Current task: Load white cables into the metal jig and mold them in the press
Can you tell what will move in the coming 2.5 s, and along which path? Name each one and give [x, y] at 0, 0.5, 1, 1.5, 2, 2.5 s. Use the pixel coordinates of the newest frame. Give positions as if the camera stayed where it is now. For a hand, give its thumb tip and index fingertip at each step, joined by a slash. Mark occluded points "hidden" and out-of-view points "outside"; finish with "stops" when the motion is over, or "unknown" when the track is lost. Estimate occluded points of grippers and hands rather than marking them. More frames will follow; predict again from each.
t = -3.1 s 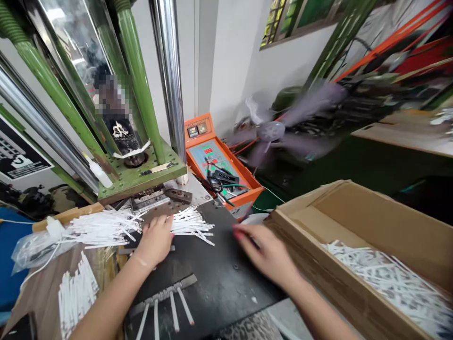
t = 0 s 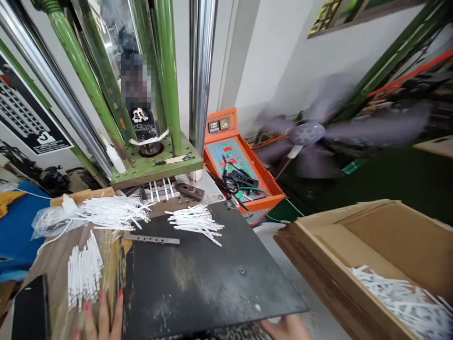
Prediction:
empty metal jig bar: [152, 240] [152, 240] [152, 240] [152, 252] [153, 283] [142, 285]
small bunch of white cables: hidden hidden hidden [91, 273] [109, 283] [104, 280]
right hand: [264, 311]/[265, 288] [256, 308]/[259, 304] [295, 277]/[282, 260] [158, 253]/[152, 255] [133, 287]/[127, 282] [141, 275]/[137, 278]

